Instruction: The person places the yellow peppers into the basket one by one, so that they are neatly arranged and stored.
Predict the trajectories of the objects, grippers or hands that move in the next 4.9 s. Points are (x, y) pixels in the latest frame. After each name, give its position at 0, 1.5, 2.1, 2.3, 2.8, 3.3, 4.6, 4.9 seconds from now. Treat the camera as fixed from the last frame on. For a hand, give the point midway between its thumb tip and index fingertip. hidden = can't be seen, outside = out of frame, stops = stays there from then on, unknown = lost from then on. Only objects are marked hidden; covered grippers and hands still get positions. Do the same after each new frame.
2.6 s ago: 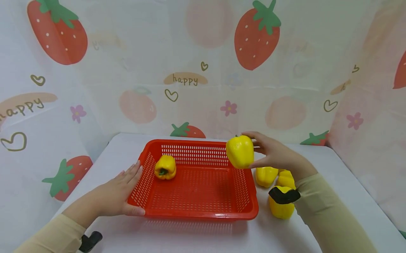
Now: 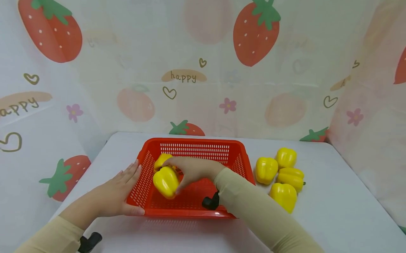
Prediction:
yellow bell pepper: (166, 182) (162, 194) (162, 196) (161, 196) (158, 196) stops
right hand: (167, 178) (164, 186) (167, 188) (167, 186) (166, 185) (167, 186) (169, 185) (169, 183)

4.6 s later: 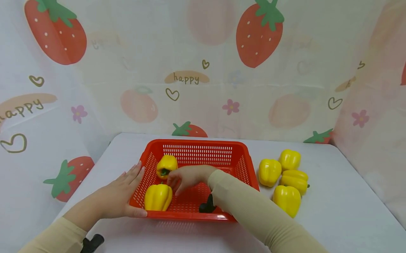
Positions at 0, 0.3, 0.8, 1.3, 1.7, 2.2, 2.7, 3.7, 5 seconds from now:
right hand: (172, 187) (172, 184) (173, 175) (180, 168) (193, 165) (212, 155) (236, 153) (278, 171) (279, 191)

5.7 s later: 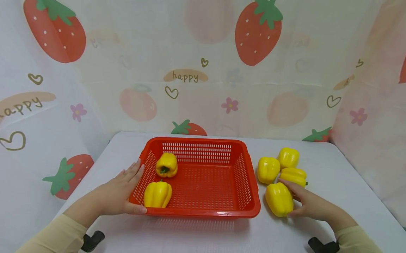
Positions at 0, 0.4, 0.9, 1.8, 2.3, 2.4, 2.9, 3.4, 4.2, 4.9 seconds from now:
yellow bell pepper: (279, 200) (279, 199) (279, 197) (283, 189) (282, 177) (281, 174) (267, 166) (251, 160) (221, 161) (200, 164)
right hand: (274, 191) (273, 191) (273, 190) (277, 182) (277, 172) (276, 169) (264, 161) (248, 155) (219, 156) (199, 159)

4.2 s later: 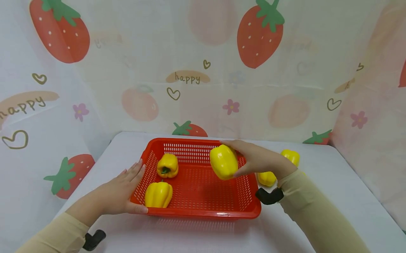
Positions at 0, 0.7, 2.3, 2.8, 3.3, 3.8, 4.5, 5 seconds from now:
yellow bell pepper: (223, 162) (202, 164) (185, 189) (183, 191) (184, 192) (183, 193) stops
right hand: (221, 158) (200, 160) (182, 183) (182, 183) (183, 182) (184, 185) stops

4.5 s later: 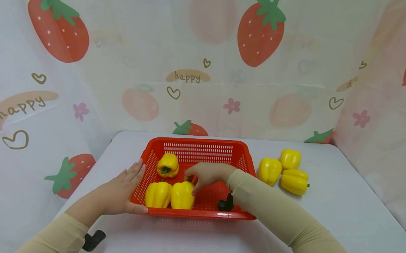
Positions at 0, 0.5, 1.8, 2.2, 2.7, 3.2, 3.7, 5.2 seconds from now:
right hand: (187, 186) (186, 185) (213, 161) (235, 157) (260, 159) (281, 164) (287, 170) (290, 178)

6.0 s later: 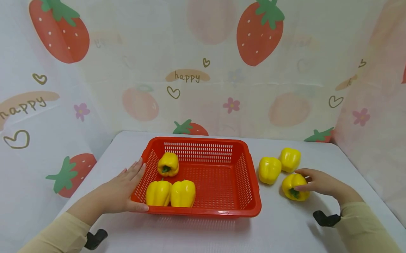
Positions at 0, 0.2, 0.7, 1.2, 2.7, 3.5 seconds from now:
yellow bell pepper: (296, 187) (296, 188) (297, 188) (294, 180) (238, 144) (211, 148)
right hand: (285, 177) (284, 178) (286, 178) (284, 170) (233, 140) (207, 144)

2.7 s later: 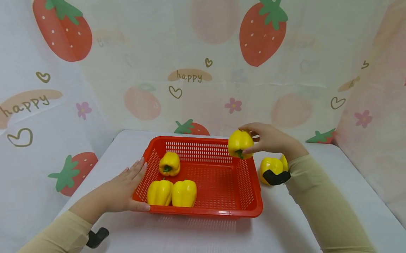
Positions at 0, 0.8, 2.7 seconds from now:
yellow bell pepper: (240, 144) (212, 148) (187, 164)
right hand: (235, 140) (209, 144) (184, 159)

